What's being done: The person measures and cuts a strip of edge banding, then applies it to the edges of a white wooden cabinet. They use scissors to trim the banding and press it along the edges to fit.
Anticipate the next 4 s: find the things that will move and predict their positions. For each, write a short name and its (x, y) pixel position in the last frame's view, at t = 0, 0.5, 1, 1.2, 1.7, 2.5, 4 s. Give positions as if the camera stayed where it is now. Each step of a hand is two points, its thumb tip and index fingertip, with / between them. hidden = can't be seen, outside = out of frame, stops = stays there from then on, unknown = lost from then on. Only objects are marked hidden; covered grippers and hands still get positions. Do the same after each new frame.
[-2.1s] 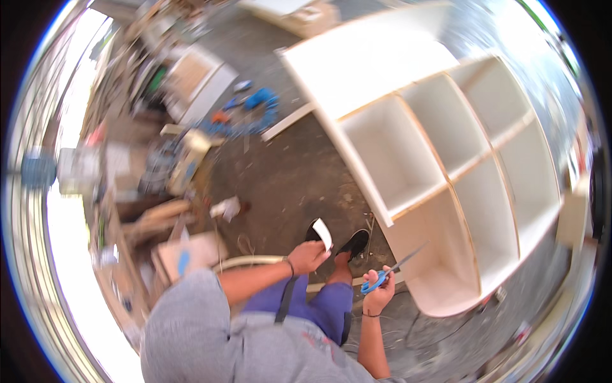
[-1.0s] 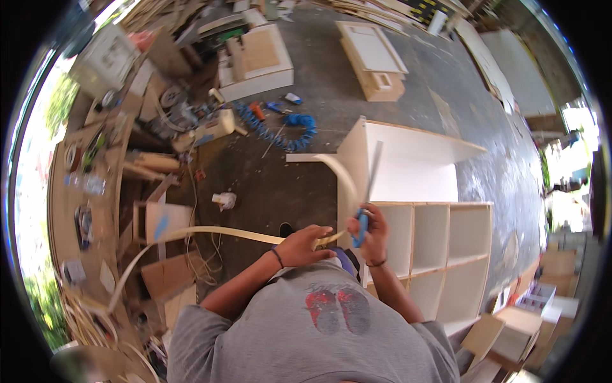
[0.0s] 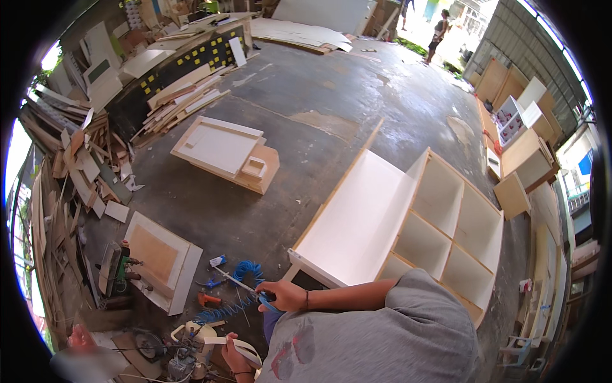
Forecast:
blue-handled scissors: (249, 289) (192, 261) (151, 274) (169, 282) (258, 260) (186, 206) (269, 165)
long cream edge banding strip: (244, 349) outside outside (229, 359) (267, 322) (237, 270) (314, 209)
left hand: (225, 337)/(233, 335) (173, 344)/(173, 338) (194, 322)/(190, 325) (219, 275)/(216, 286) (253, 231)/(260, 247) (218, 194)/(220, 207) (296, 167)/(301, 183)
right hand: (261, 309)/(258, 290) (201, 278)/(195, 268) (165, 273)/(157, 279) (187, 268)/(177, 286) (257, 234)/(258, 253) (198, 197)/(194, 214) (271, 143)/(274, 167)

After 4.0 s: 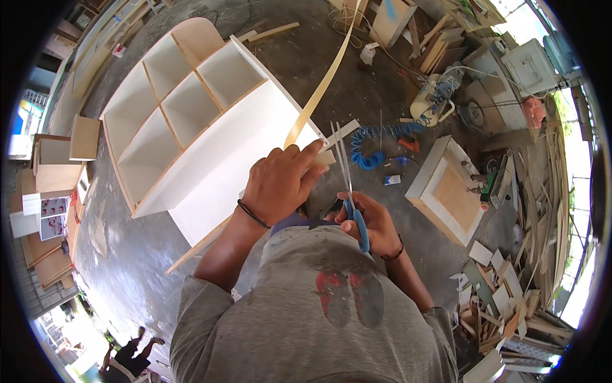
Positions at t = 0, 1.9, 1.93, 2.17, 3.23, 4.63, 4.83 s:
blue-handled scissors: (350, 194) (327, 186) (327, 186) (327, 188) stops
left hand: (318, 171)/(319, 144) (304, 164)/(302, 139) (304, 164)/(302, 139) (303, 166)/(301, 139) (302, 171)/(301, 145) (308, 173)/(309, 149) (309, 174)/(310, 150)
right hand: (341, 226)/(342, 197) (309, 212)/(322, 190) (309, 212)/(322, 190) (309, 215)/(321, 191) (308, 215)/(321, 194) (309, 218)/(325, 197) (309, 219)/(326, 197)

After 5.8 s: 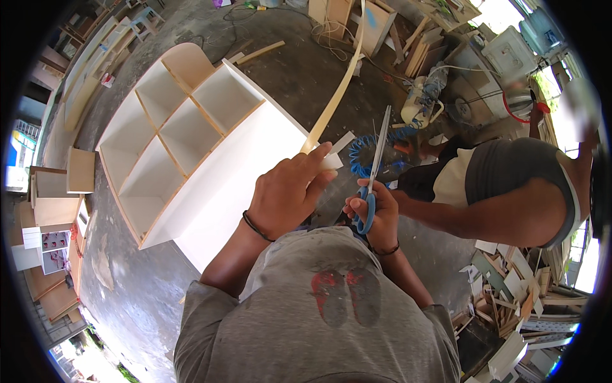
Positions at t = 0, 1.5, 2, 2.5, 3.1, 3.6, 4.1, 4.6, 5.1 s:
blue-handled scissors: (371, 182) (361, 308) (318, 316) (256, 308) (329, 268) (319, 225) (306, 220) (305, 220) (314, 181)
long cream edge banding strip: (337, 98) hidden hidden hidden (235, 201) (256, 168) (255, 174) (270, 175) (268, 172)
small wooden block: hidden (357, 318) (313, 326) (247, 318) (323, 261) (318, 212) (302, 214) (303, 220) (303, 220)
right hand: (353, 201)/(358, 181) (338, 303)/(344, 274) (307, 308)/(308, 279) (263, 298)/(265, 278) (324, 261)/(331, 254) (314, 229)/(321, 228) (303, 227)/(308, 230) (306, 230)/(309, 230) (317, 186)/(315, 183)

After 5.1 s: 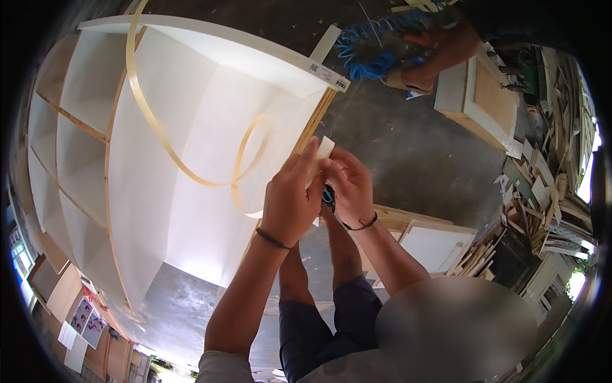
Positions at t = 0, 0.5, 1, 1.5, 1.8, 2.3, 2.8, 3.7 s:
long cream edge banding strip: (201, 181) (192, 194) (194, 185) (193, 189) stops
left hand: (318, 178)/(311, 143) (305, 183)/(298, 149) (301, 170)/(297, 143) (299, 167)/(294, 141) (298, 166)/(294, 141) (304, 164)/(294, 140) (316, 150)/(297, 129) (315, 146)/(299, 129)
right hand: (327, 162)/(318, 152) (328, 112)/(322, 107) (330, 107)/(330, 100) (328, 103)/(328, 101) (331, 99)/(329, 101) stops

